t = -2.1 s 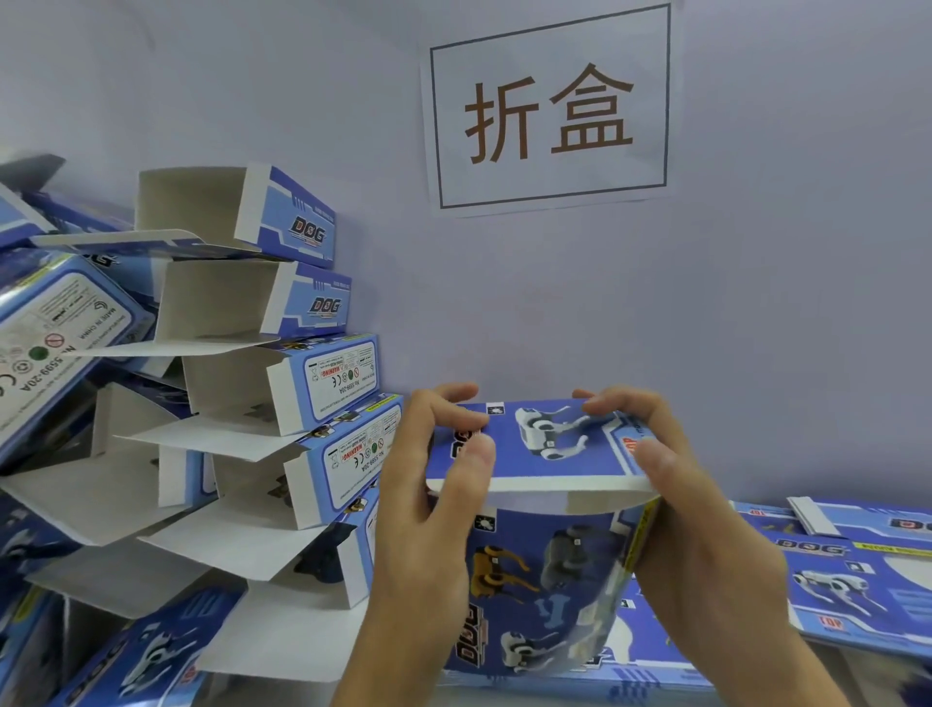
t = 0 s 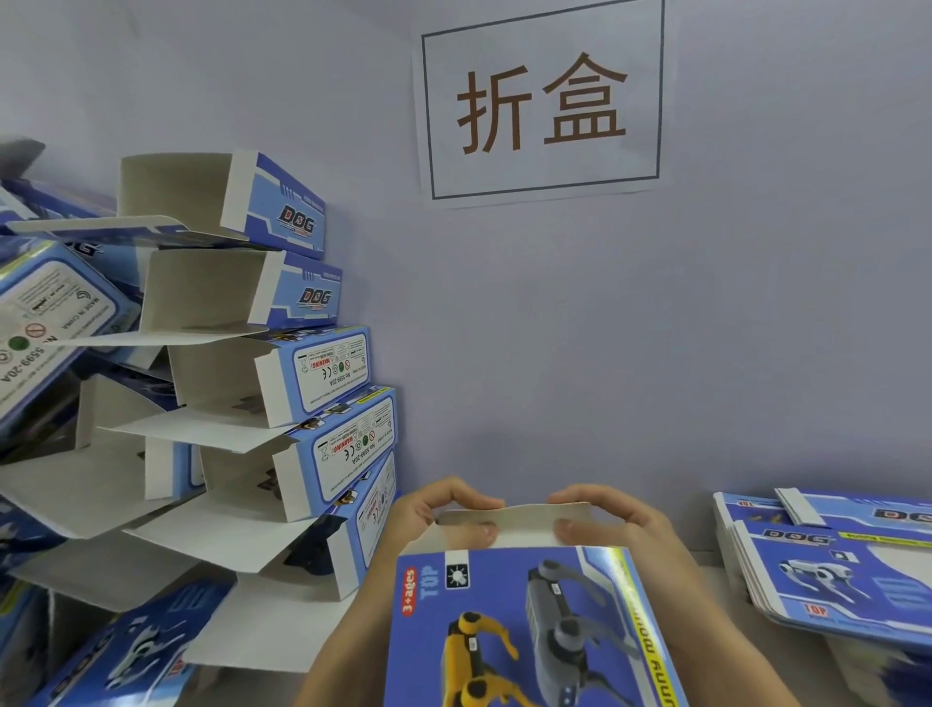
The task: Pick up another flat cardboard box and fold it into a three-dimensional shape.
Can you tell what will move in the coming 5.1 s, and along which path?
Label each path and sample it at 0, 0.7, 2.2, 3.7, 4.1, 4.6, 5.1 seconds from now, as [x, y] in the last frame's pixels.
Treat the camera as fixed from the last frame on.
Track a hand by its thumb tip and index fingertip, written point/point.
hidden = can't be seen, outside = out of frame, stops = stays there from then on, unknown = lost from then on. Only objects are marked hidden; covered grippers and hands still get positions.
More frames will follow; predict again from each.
blue robot dog cardboard box: [527, 634] [563, 591] [523, 578] [523, 570] [525, 561] [531, 564] [426, 431]
left hand: [490, 534]/[492, 514] [448, 439]/[476, 456] [453, 422]/[458, 444] [490, 416]/[487, 419] [526, 462]/[490, 397] [535, 445]/[506, 436] [285, 405]/[290, 423]
right hand: [559, 542]/[547, 518] [611, 459]/[593, 421] [608, 433]/[600, 411] [592, 427]/[576, 423] [584, 430]/[571, 373] [595, 437]/[582, 447] [467, 532]/[432, 561]

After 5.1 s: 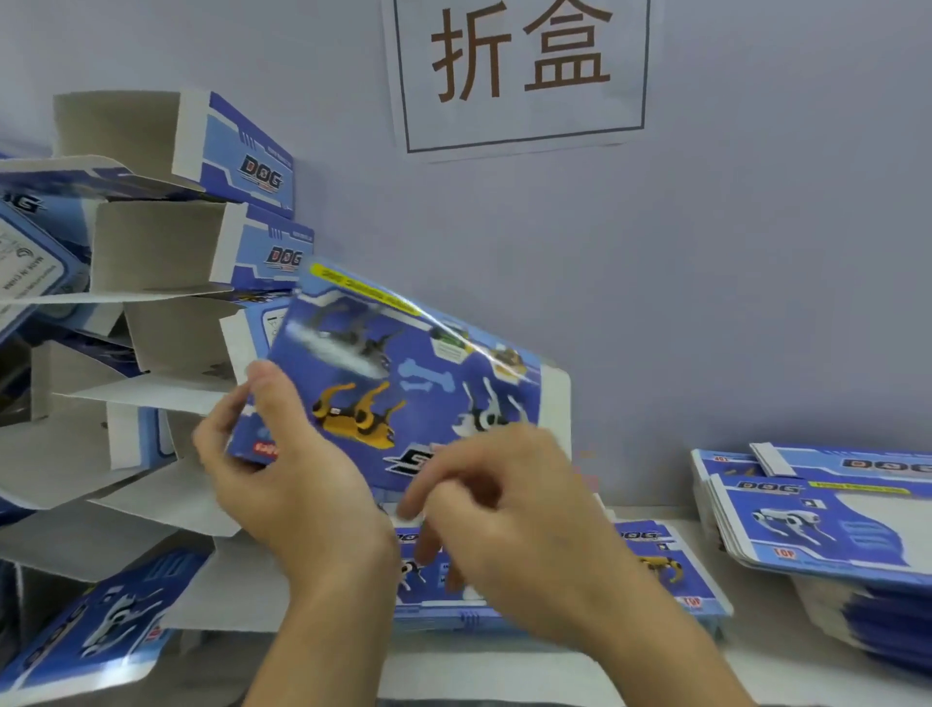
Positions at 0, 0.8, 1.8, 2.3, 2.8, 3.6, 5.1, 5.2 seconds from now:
blue robot dog cardboard box: [400, 386] [550, 475] [519, 575] [525, 580] [527, 594] [529, 592] [569, 628] [568, 628]
left hand: [247, 359]/[254, 379] [417, 389]/[409, 373] [461, 433]/[465, 441] [486, 435]/[477, 417] [450, 451]/[479, 470] [449, 433]/[460, 460] [475, 470]/[472, 448] [473, 472]/[467, 458]
right hand: [444, 484]/[408, 515] [576, 420]/[602, 370] [522, 484]/[526, 419] [567, 435]/[570, 400] [566, 449]/[540, 476] [585, 444]/[557, 460] [558, 476]/[544, 440] [561, 481]/[543, 450]

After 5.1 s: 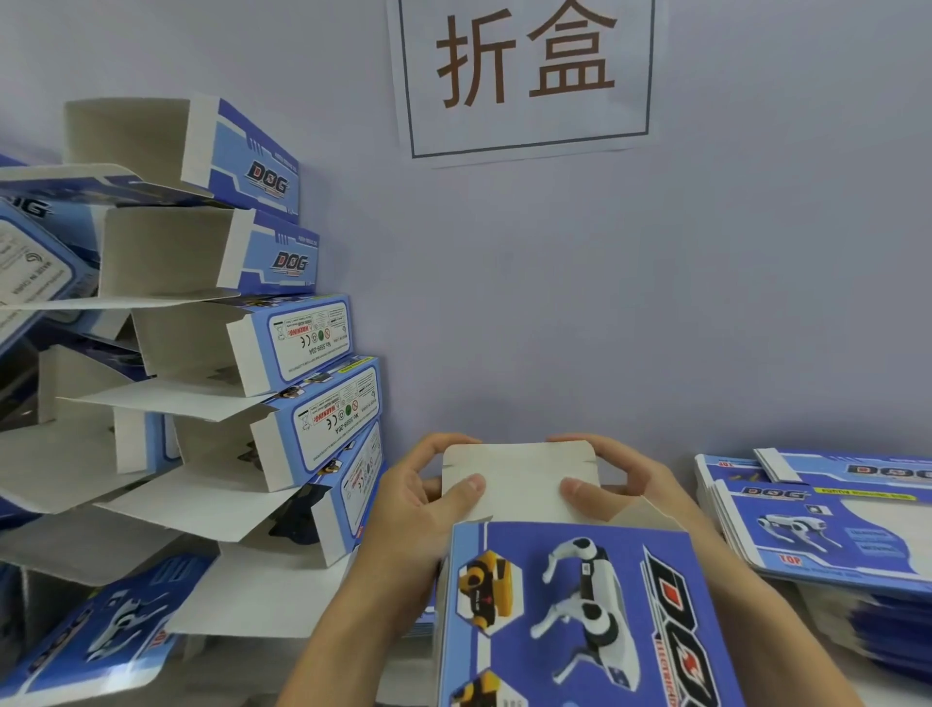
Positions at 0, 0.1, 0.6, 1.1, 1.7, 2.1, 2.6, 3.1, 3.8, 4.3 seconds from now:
blue robot dog cardboard box: [575, 634] [575, 635] [542, 604] [530, 560] [534, 596] [533, 588] [533, 584] [537, 587] [534, 584] [535, 592]
left hand: [481, 475]/[478, 453] [478, 477]/[473, 463] [399, 441]/[380, 435] [481, 423]/[484, 421] [466, 451]/[460, 404] [477, 425]/[468, 453] [485, 445]/[499, 442] [504, 455]/[525, 443] [495, 439]/[513, 437] [506, 484]/[511, 457]
right hand: [564, 481]/[549, 445] [568, 486]/[549, 455] [547, 502]/[516, 486] [563, 466]/[557, 399] [572, 452]/[573, 419] [587, 436]/[562, 449] [586, 463]/[568, 469] [573, 462]/[583, 471] [553, 453]/[556, 456] [577, 479]/[558, 482]

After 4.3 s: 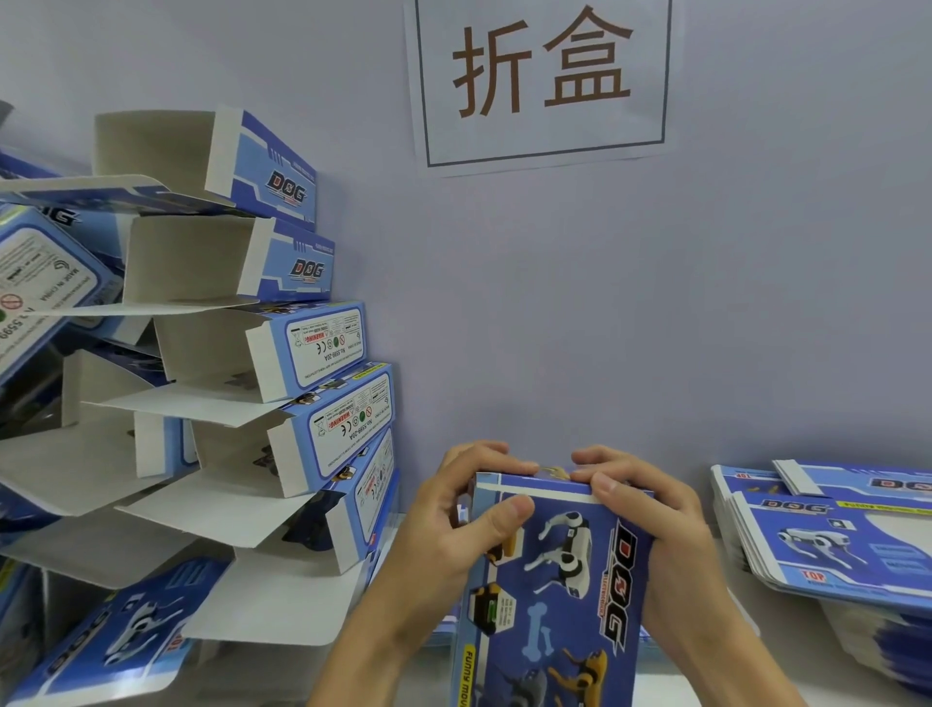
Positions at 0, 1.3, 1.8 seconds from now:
blue robot dog cardboard box: [553, 605] [515, 607] [596, 444]
left hand: [524, 494]/[528, 467] [424, 408]/[459, 441] [509, 460]/[474, 453]
right hand: [595, 491]/[575, 493] [510, 525]/[579, 385] [672, 432]/[728, 465]

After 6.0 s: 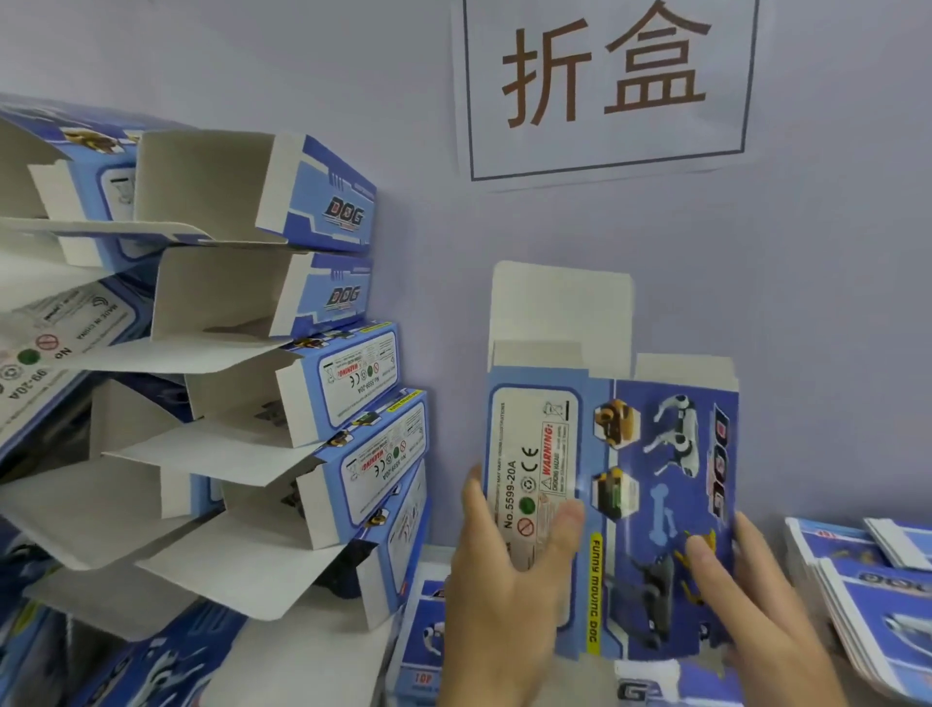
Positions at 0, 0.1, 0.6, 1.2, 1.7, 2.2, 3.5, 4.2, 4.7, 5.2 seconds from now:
blue robot dog cardboard box: [612, 510] [603, 516] [651, 532] [614, 586] [668, 616] [678, 641] [636, 639] [698, 696] outside outside
left hand: [580, 510]/[503, 448] [601, 513]/[517, 442] [608, 561]/[577, 471] [584, 493]/[476, 395] [636, 502]/[587, 411] [645, 508]/[604, 477] [468, 438]/[514, 407] [545, 493]/[555, 494] [584, 570]/[579, 545] [571, 564]/[572, 543]
right hand: [709, 550]/[719, 518] [675, 550]/[665, 500] [720, 519]/[737, 444] [615, 574]/[682, 426] [718, 507]/[778, 392] [697, 505]/[682, 469] [703, 493]/[676, 428] [729, 586]/[676, 584] unknown

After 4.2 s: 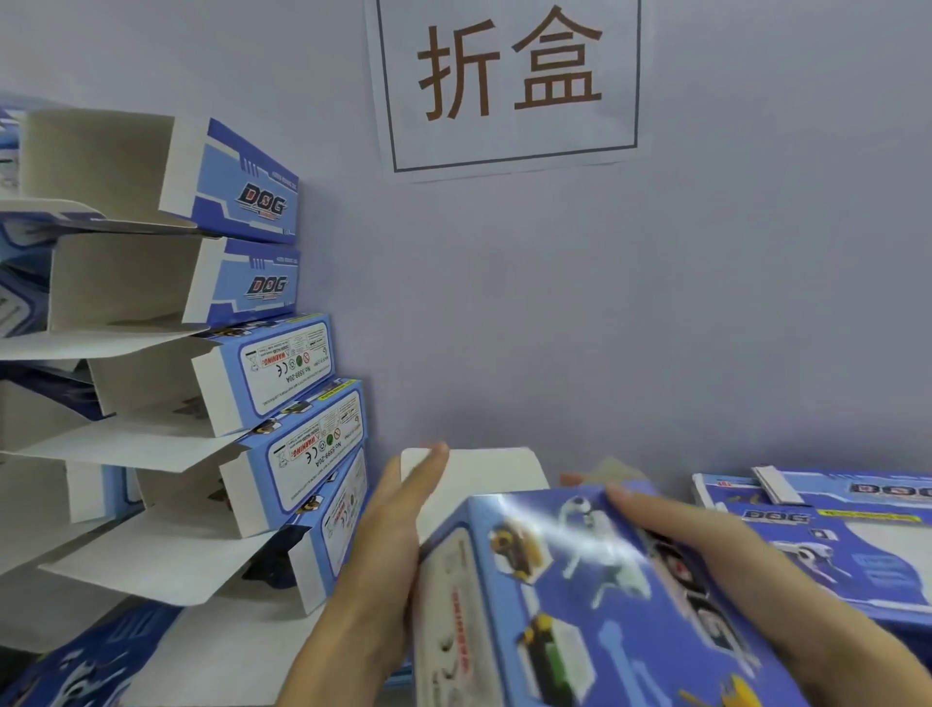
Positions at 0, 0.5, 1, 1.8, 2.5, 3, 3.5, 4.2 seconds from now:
blue robot dog cardboard box: [590, 612] [612, 644] [603, 657] [599, 576] [578, 520] [563, 578] [552, 566] [557, 556]
left hand: [463, 456]/[474, 458] [507, 528]/[504, 508] [494, 524]/[495, 505] [443, 435]/[466, 440] [532, 441]/[494, 366] [465, 432]/[456, 390] [430, 407]/[467, 398] [496, 424]/[501, 414]

